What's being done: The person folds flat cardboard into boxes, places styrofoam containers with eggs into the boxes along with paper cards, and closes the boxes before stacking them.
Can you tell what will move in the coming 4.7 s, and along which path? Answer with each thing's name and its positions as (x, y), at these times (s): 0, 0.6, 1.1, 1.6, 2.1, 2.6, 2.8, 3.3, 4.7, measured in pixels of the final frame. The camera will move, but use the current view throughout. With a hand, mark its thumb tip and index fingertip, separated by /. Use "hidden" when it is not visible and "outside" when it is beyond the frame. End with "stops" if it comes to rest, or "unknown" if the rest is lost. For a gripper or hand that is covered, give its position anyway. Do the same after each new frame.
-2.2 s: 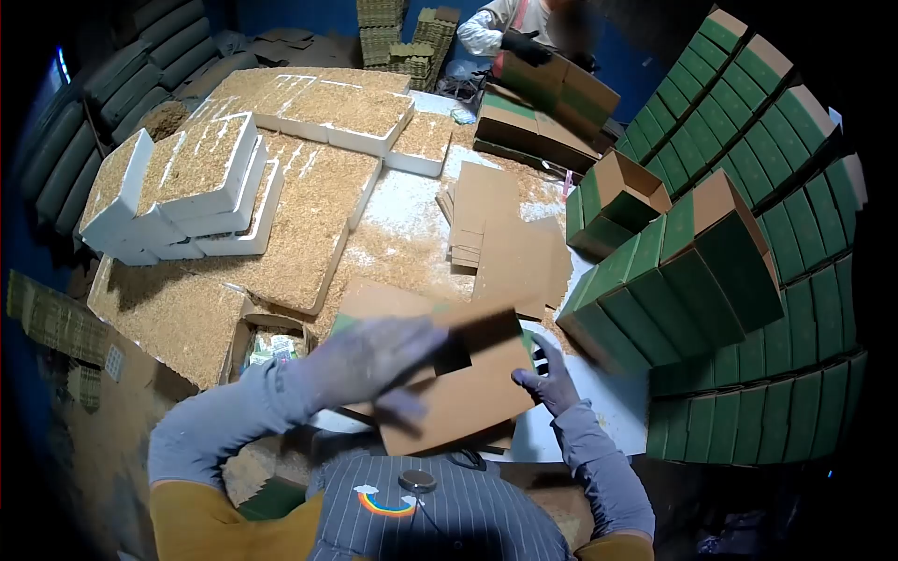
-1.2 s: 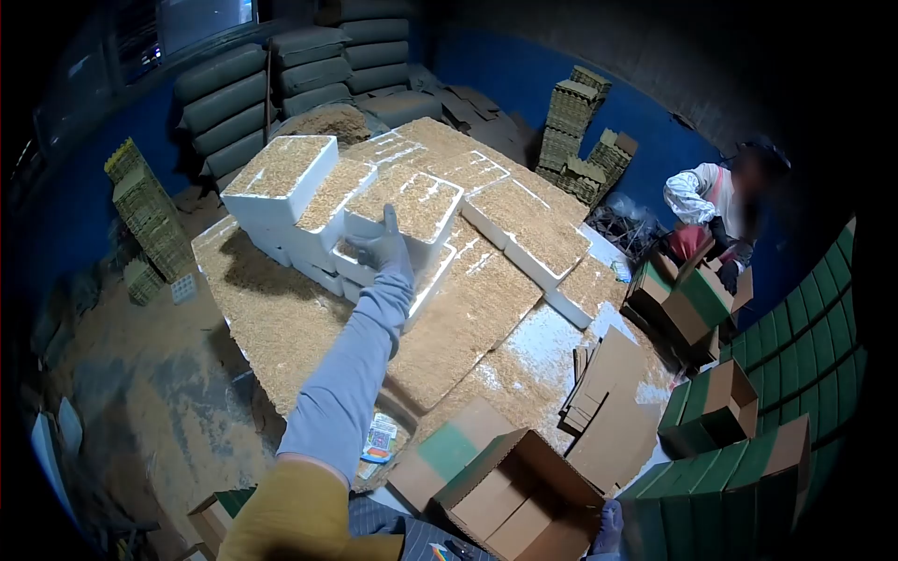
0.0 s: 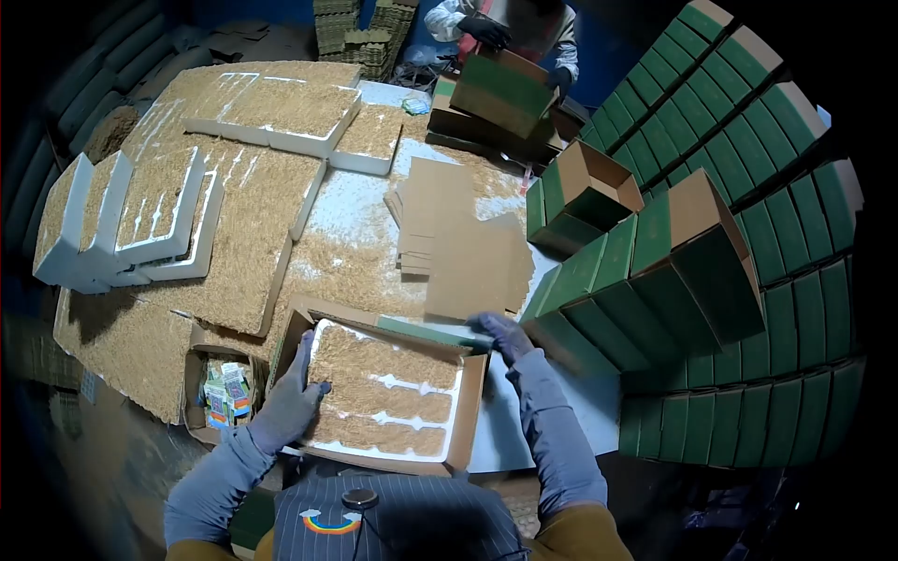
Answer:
green and brown cardboard box: (382, 393) (380, 402) (380, 402) (380, 402) (380, 402) (369, 387) (433, 406) (812, 374) (734, 234)
green and brown cardboard box: (421, 331) (421, 331) (421, 331) (421, 331) (421, 331) (421, 331) (421, 331) (421, 331) (412, 402)
white styrofoam egg tray: (383, 393) (360, 412) (360, 412) (360, 412) hidden hidden hidden hidden hidden
brown cardboard sheet: (470, 273) (511, 245) (540, 294) (389, 379) (382, 414) (364, 393) (364, 393) (364, 393) hidden
left hand: (324, 386)/(312, 335) (237, 397)/(221, 391) (244, 399)/(232, 390) (293, 397)/(283, 383) (324, 394)/(329, 369) (335, 380)/(317, 359) (388, 383)/(375, 355) (672, 271)/(673, 254) (348, 440)/(355, 416)
right hand: (475, 318)/(474, 319) (536, 283)/(540, 277) (570, 362)/(573, 348) (466, 445)/(458, 427) (448, 446)/(447, 427) (421, 409)/(438, 379) (486, 434)/(496, 409) (796, 441)/(802, 438) (544, 393)/(557, 361)

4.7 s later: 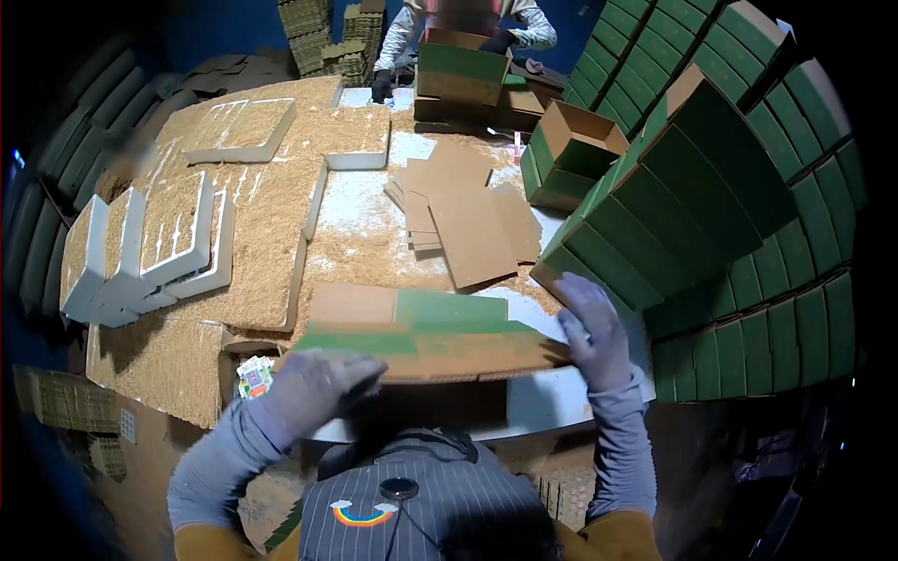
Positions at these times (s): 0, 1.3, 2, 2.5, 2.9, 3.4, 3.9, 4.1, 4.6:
green and brown cardboard box: (428, 351) (425, 358) (430, 356) (428, 348) (430, 346) (435, 376) (431, 363) stops
white styrofoam egg tray: (175, 224) (175, 224) (169, 222) (180, 205) (301, 196) (430, 358) (433, 374) stops
brown cardboard sheet: (473, 236) (473, 236) (473, 236) (473, 236) (473, 236) (473, 236) (473, 236) (475, 232) (413, 234)
left hand: (368, 389)/(374, 366) (365, 409)/(386, 376) (168, 257)/(157, 273) (176, 216)/(164, 264) (233, 210)/(251, 206) (358, 339)/(346, 299) (362, 357)/(360, 317) (285, 369)/(275, 349) (250, 380)/(248, 377)
right hand: (552, 321)/(558, 287) (490, 327)/(486, 306) (508, 327)/(507, 310) (508, 327)/(509, 309) (510, 300)/(503, 296) (500, 287)/(490, 291) (489, 257)/(508, 246) (499, 258)/(508, 251) (565, 249)/(563, 240)

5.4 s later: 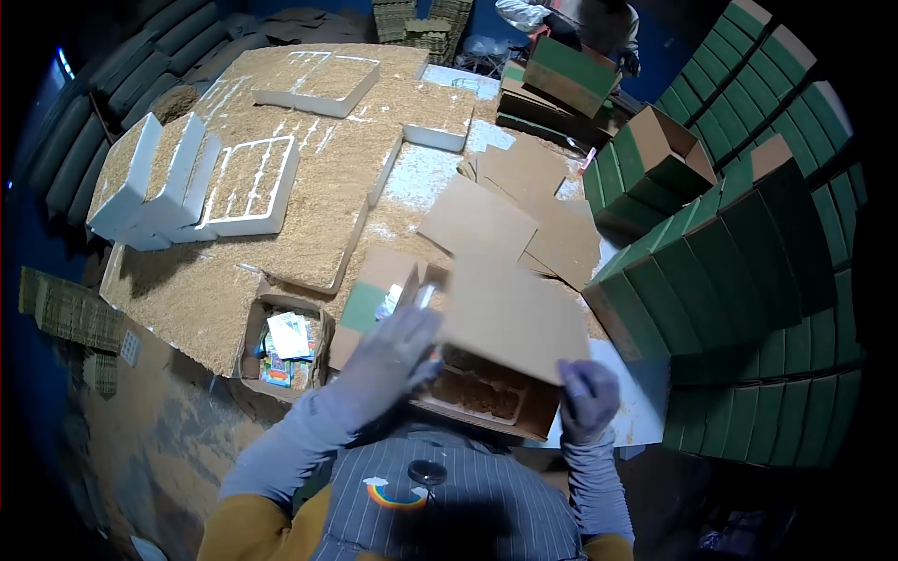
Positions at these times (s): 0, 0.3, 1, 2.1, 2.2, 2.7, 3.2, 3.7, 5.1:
green and brown cardboard box: (484, 386) (484, 386) (470, 350) (797, 186) (793, 182) (811, 214) stops
green and brown cardboard box: (368, 302) (368, 302) (368, 302) (368, 302) (368, 302) (481, 343) (490, 346) (493, 319) (467, 347)
brown cardboard sheet: (516, 316) (474, 360) (466, 357) hidden hidden hidden hidden hidden hidden
left hand: (423, 348)/(429, 318) (437, 355)/(432, 344) (430, 348)/(406, 321) (735, 171)/(734, 176) (753, 179)/(749, 183) (491, 390)/(488, 345) (426, 368)/(435, 347) (451, 281)/(448, 211) (261, 203)/(241, 221)
right hand: (570, 387)/(568, 367) (493, 412)/(489, 408) (505, 365)/(515, 346) (830, 310)/(828, 305) (815, 303)/(814, 298) (544, 386)/(558, 369) (606, 348)/(613, 325) (555, 364)/(559, 362) (566, 319)/(559, 316)

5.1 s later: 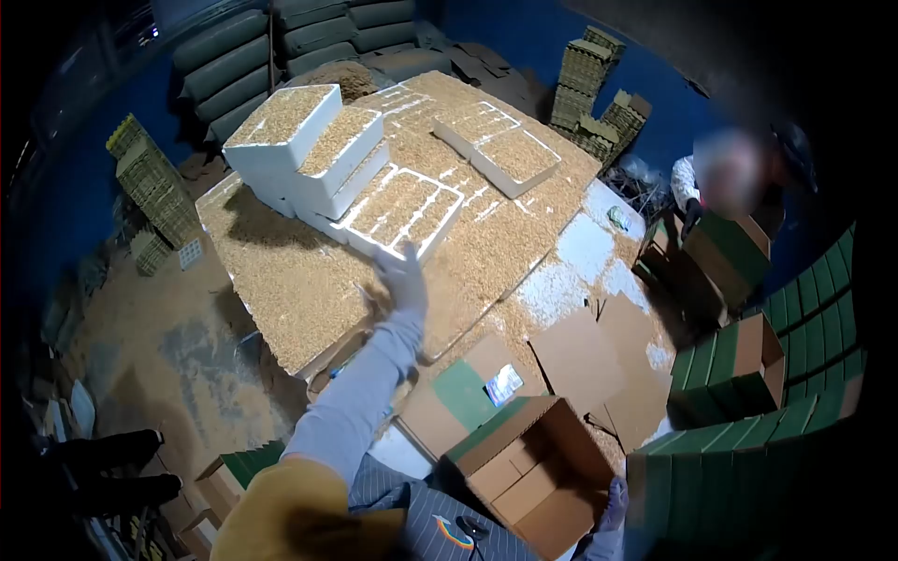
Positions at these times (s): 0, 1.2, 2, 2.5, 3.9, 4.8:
green and brown cardboard box: (533, 477) (552, 488) (531, 471) (531, 471) (527, 463) hidden
white styrofoam egg tray: (403, 215) (571, 471) (520, 468) (520, 468) hidden hidden
brown cardboard sheet: (578, 358) (578, 358) (576, 361) (698, 436) (513, 489) hidden
colorful printed paper card: (504, 384) (504, 384) (504, 384) (485, 346) (534, 467) (534, 467)
left hand: (420, 254)/(387, 253) (552, 452)/(542, 401) (493, 392)/(489, 378) (495, 369)/(494, 359) (510, 459)/(485, 409) (831, 409)/(828, 384)
right hand: (612, 481)/(607, 476) (615, 466)/(608, 459) (600, 392)/(620, 373) (663, 500)/(672, 494) (550, 496)/(543, 489) unknown

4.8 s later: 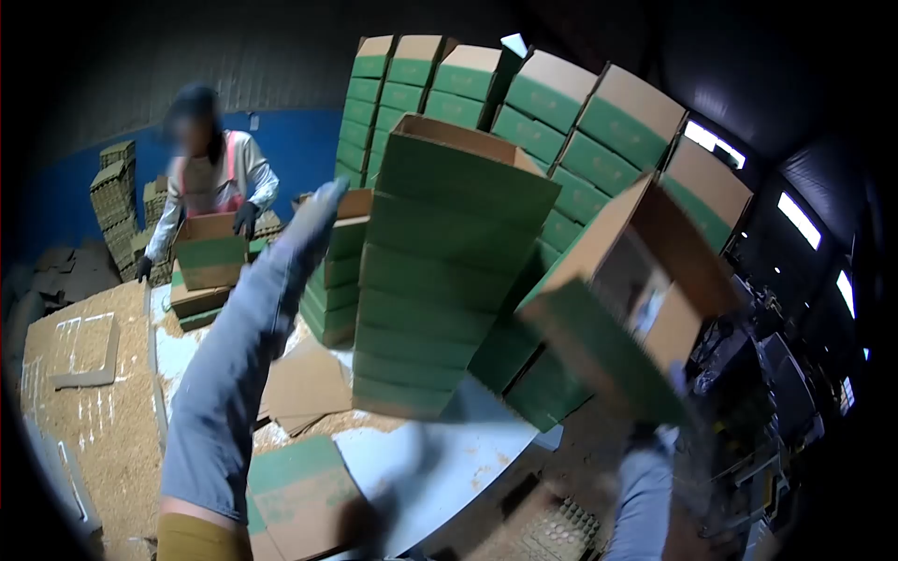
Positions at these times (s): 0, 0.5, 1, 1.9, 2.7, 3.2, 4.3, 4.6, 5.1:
green and brown cardboard box: (631, 302) (464, 121) (473, 138) stops
green and brown cardboard box: (306, 498) (306, 498) (281, 499) (254, 519) (276, 525) (269, 515) (282, 512) (276, 514) (277, 503)
white styrofoam egg tray: (152, 504) (152, 504) (152, 504) (152, 504) (152, 504) (152, 504) (149, 497) (136, 492) (147, 461)
left hand: (343, 203)/(338, 196) (386, 208)/(393, 187) (283, 500)/(253, 475) (194, 511)/(188, 500) (255, 534)/(262, 509) (246, 520)/(224, 482) (159, 517)/(149, 520) (115, 498)/(114, 527) (115, 499)/(126, 489)
right hand: (658, 376)/(644, 359) (585, 153)/(566, 155) (447, 433)/(443, 431) (302, 487)/(300, 478) (308, 551)/(313, 539) (334, 492)/(324, 466) (322, 449)/(321, 447) (316, 449)/(314, 446) (307, 433)/(305, 437)

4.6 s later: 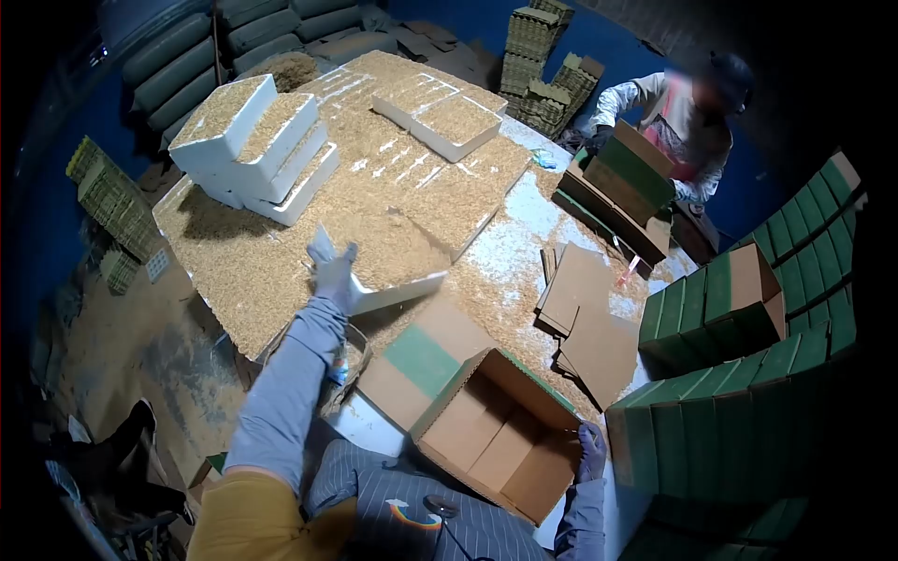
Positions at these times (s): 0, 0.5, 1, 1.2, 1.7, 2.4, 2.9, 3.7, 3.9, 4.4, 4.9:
green and brown cardboard box: (498, 435) (510, 431) (499, 445) (505, 437) (492, 433) (492, 433) (505, 439) (627, 492) hidden hidden hidden
white styrofoam egg tray: (382, 259) (471, 290) (520, 435) (506, 441) (480, 436) (480, 436) hidden hidden hidden hidden hidden
brown cardboard sheet: (600, 353) (600, 353) (600, 353) (600, 353) (584, 370) (574, 396) (502, 452) (502, 452) hidden hidden hidden
left hand: (355, 245)/(309, 251) (378, 273)/(404, 276) (478, 409)/(469, 371) (477, 420)/(462, 369) (378, 373)/(377, 361) (458, 408)/(462, 392) (469, 411)/(480, 396) (649, 438)/(658, 409) unknown
right hand: (582, 429)/(581, 423) (587, 407)/(578, 404) (577, 415)/(568, 411) (577, 413)/(568, 409) (610, 394)/(614, 379) (584, 479)/(588, 467) (547, 484)/(549, 469) (602, 559)/(607, 541) unknown

